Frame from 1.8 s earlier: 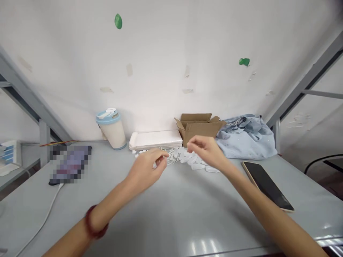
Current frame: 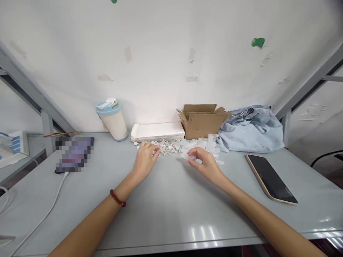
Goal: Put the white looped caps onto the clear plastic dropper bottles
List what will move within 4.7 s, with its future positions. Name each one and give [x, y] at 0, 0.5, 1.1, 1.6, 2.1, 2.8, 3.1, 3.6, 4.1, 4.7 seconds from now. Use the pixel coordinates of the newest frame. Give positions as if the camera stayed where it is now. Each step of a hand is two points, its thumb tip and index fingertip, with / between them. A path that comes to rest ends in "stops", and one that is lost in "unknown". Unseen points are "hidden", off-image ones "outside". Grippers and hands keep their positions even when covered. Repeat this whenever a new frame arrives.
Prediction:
clear plastic dropper bottle: [188, 156] [187, 156] [182, 161] [182, 166] [180, 165] [179, 173] [148, 178] [137, 177] [139, 175] [139, 175]
white looped cap: [156, 151] [163, 151] [170, 160] [172, 163] [175, 160] [175, 165] [147, 169] [140, 168] [140, 167] hidden
left hand: [159, 149]/[161, 151] [165, 148]/[164, 149] [174, 157]/[175, 160] [178, 163]/[178, 166] [177, 166]/[175, 165] [178, 180]/[181, 168] [146, 185]/[150, 170] [138, 184]/[142, 170] [141, 166]/[143, 160] [152, 151]/[151, 154]
right hand: [189, 159]/[189, 157] [187, 160]/[189, 157] [183, 167]/[184, 162] [182, 172]/[178, 163] [181, 168]/[175, 160] [180, 169]/[171, 167] [176, 172]/[172, 173] [178, 169]/[176, 174] [179, 167]/[178, 171] [190, 153]/[189, 156]

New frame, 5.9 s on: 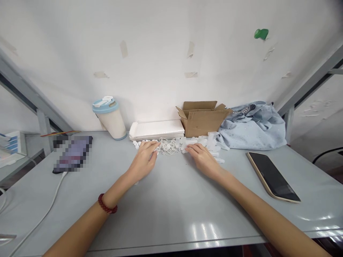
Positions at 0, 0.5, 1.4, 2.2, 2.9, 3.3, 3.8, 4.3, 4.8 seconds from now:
clear plastic dropper bottle: [184, 149] [187, 153] [182, 157] [178, 168] [179, 173] [179, 170] [150, 173] [143, 177] [142, 177]
white looped cap: hidden hidden [170, 154] [170, 164] [176, 162] [177, 159] [153, 164] [146, 166] [145, 167]
left hand: [157, 150]/[162, 144] [158, 150]/[163, 138] [168, 158]/[172, 155] [175, 165]/[175, 167] [177, 169]/[174, 165] [181, 178]/[183, 161] [148, 180]/[154, 167] [139, 184]/[147, 173] [139, 185]/[146, 173]
right hand: [197, 154]/[184, 150] [196, 154]/[185, 153] [186, 162]/[178, 151] [182, 173]/[172, 161] [177, 169]/[171, 165] [180, 164]/[172, 163] [179, 165]/[177, 162] [180, 165]/[178, 163] [180, 166]/[178, 165]

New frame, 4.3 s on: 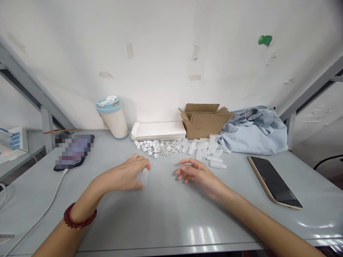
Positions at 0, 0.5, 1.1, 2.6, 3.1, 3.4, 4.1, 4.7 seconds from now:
left hand: [140, 184]/[148, 174] [140, 185]/[147, 174] [157, 156]/[162, 151] [154, 153]/[158, 149] [152, 147]/[155, 143] [154, 149]/[158, 145] [156, 150]/[157, 148] [158, 146]/[156, 147]
right hand: [182, 166]/[179, 164] [182, 167]/[180, 166] [198, 154]/[188, 148] [199, 157]/[193, 158] [199, 158]/[193, 159] [198, 158]/[192, 160] [198, 158]/[192, 160] [190, 160]/[185, 154]

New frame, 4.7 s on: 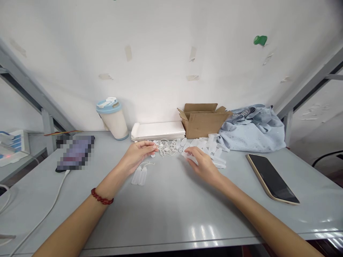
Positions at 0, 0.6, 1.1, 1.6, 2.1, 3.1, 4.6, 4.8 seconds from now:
clear plastic dropper bottle: [186, 155] [179, 165] [179, 164] [180, 167] [168, 174] [157, 175] stops
white looped cap: [155, 149] [174, 161] [174, 161] [177, 160] [169, 163] [155, 165] stops
left hand: [158, 146]/[156, 146] [176, 163]/[175, 161] [176, 162]/[176, 164] [181, 177]/[183, 164] [168, 180]/[173, 167] [140, 182]/[148, 168] [152, 173]/[148, 163] [148, 151]/[147, 155]
right hand: [189, 159]/[184, 153] [179, 171]/[180, 160] [179, 169]/[179, 162] [180, 167]/[181, 163] [179, 167]/[183, 161] [180, 168]/[181, 165] [172, 177]/[166, 166] [188, 157]/[185, 152]

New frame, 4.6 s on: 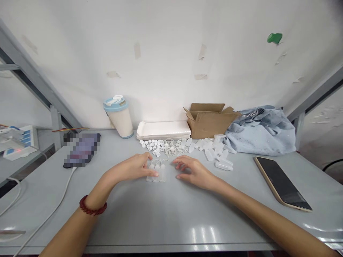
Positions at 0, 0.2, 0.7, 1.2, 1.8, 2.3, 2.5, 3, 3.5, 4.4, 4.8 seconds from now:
clear plastic dropper bottle: hidden hidden [190, 148] [192, 151] [188, 156] [187, 162] [187, 163] [187, 168] [186, 172] [185, 174] [172, 173]
white looped cap: hidden hidden hidden hidden [179, 155] [181, 158] [180, 158] [184, 158] [183, 162] [183, 165] [170, 164]
left hand: [158, 173]/[153, 162] [154, 150]/[152, 154] [163, 147]/[165, 147] [165, 148]/[167, 142] [177, 166]/[183, 159] [178, 168]/[185, 162] [180, 170]/[187, 162] [184, 174]/[186, 159] [183, 178]/[187, 166] [182, 178]/[186, 166] [171, 181]/[174, 168]
right hand: [178, 177]/[172, 166] [194, 157]/[190, 152] [201, 152]/[189, 147] [200, 151]/[191, 150] [191, 160]/[187, 155] [189, 167]/[181, 157] [189, 169]/[183, 157] [188, 165]/[181, 160] [184, 170]/[177, 170] [182, 172]/[174, 169] [181, 174]/[175, 171]

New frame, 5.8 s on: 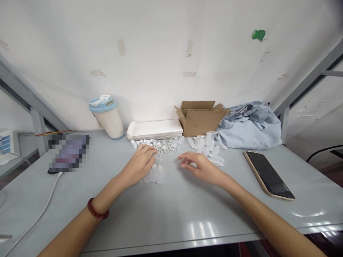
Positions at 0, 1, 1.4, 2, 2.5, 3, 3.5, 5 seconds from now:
clear plastic dropper bottle: hidden [191, 150] [183, 153] [176, 163] [178, 169] [177, 171] [178, 172] [166, 176]
white looped cap: hidden hidden [163, 153] [168, 161] [168, 166] [172, 168] [176, 162] [166, 167]
left hand: [155, 156]/[159, 155] [156, 153]/[158, 137] [162, 157]/[166, 151] [168, 161]/[169, 163] [172, 168]/[172, 168] [174, 167]/[172, 176] [176, 177]/[179, 164] [166, 181]/[171, 169]
right hand: [183, 165]/[176, 161] [192, 152]/[186, 148] [184, 156]/[193, 158] [179, 168]/[185, 165] [176, 173]/[178, 169] [176, 173]/[171, 169] [177, 165]/[173, 165] [173, 180]/[165, 171]

